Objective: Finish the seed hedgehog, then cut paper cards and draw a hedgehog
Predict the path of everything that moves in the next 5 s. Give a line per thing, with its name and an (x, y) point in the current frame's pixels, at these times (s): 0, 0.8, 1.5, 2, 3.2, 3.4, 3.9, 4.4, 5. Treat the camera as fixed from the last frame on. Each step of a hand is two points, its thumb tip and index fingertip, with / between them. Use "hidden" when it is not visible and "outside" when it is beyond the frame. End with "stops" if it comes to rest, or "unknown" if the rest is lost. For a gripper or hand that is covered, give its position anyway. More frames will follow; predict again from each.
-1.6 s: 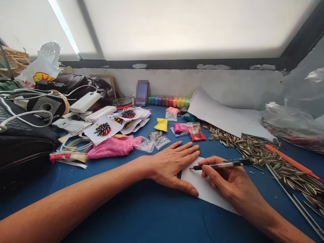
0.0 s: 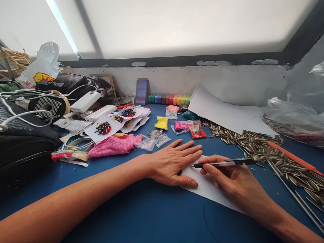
black and clear pen: (223, 163) (223, 164) (226, 165) (229, 164) (235, 168) (235, 168) (236, 166) (238, 166) (240, 171)
right hand: (202, 164)/(202, 170) (201, 163)/(202, 173) (207, 164)/(204, 171) (210, 164)/(209, 176) (214, 166)/(207, 169) (214, 166)/(208, 169) (215, 163)/(210, 167) (215, 164)/(211, 168) (215, 168)/(210, 170)

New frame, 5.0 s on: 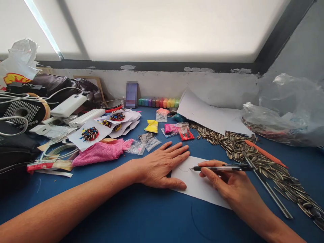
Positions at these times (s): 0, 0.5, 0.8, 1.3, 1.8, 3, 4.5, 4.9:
black and clear pen: (221, 168) (220, 167) (222, 166) (222, 167) (225, 165) (237, 166) (271, 179) (217, 175)
right hand: (200, 167)/(197, 169) (201, 165)/(198, 169) (202, 164)/(199, 169) (204, 166)/(200, 170) (205, 163)/(202, 167) (215, 162)/(213, 172) (233, 174)/(236, 189) (193, 172)/(190, 174)

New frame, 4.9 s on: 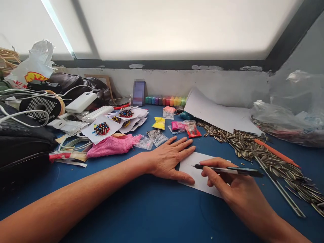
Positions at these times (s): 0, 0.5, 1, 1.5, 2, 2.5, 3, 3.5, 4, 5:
black and clear pen: (227, 169) (219, 167) (218, 168) (220, 169) (227, 172) (235, 169) (243, 166) (250, 163) (253, 161) (266, 176)
right hand: (203, 166)/(200, 169) (199, 165)/(194, 166) (199, 165)/(194, 167) (200, 166)/(195, 170) (205, 169)/(203, 178) (214, 169)/(213, 182) (226, 168)/(232, 183) (233, 165)/(238, 178) (238, 164)/(243, 177) (234, 172)/(232, 187)

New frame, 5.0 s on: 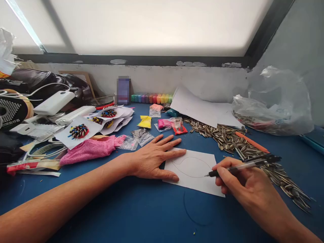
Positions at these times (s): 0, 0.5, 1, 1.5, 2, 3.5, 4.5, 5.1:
black and clear pen: (242, 166) (232, 167) (234, 166) (232, 166) (232, 165) (241, 159) stops
right hand: (214, 165)/(214, 179) (206, 165)/(206, 179) (209, 165)/(212, 180) (207, 165)/(207, 178) (207, 164)/(210, 178) (219, 161)/(219, 171) (219, 164)/(219, 173) (219, 164)/(221, 176)

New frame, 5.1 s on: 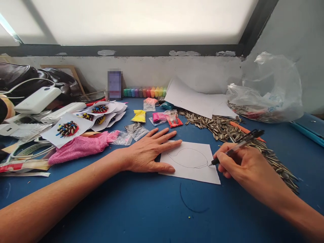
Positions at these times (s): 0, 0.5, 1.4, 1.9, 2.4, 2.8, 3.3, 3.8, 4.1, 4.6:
black and clear pen: (236, 148) (229, 160) (220, 159) (219, 159) (220, 159) (221, 157) (237, 154) (231, 157) (230, 156) (228, 157)
right hand: (215, 153)/(216, 164) (201, 162)/(198, 172) (196, 161)/(193, 171) (198, 162)/(195, 172) (198, 162)/(195, 173) (197, 159)/(194, 169) (208, 156)/(206, 168) (207, 158)/(205, 170) (204, 158)/(203, 169) (205, 160)/(205, 173)

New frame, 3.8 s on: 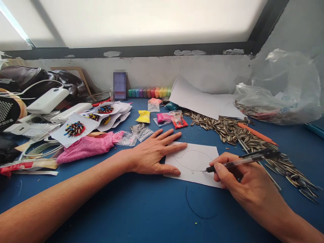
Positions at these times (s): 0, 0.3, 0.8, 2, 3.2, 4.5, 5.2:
black and clear pen: (241, 161) (240, 161) (238, 162) (238, 160) (239, 170) (224, 167) (226, 167)
right hand: (214, 162)/(212, 174) (212, 162)/(210, 173) (212, 164)/(212, 177) (213, 161)/(213, 174) (222, 153)/(212, 143) (201, 159)/(200, 166) (203, 158)/(204, 167)

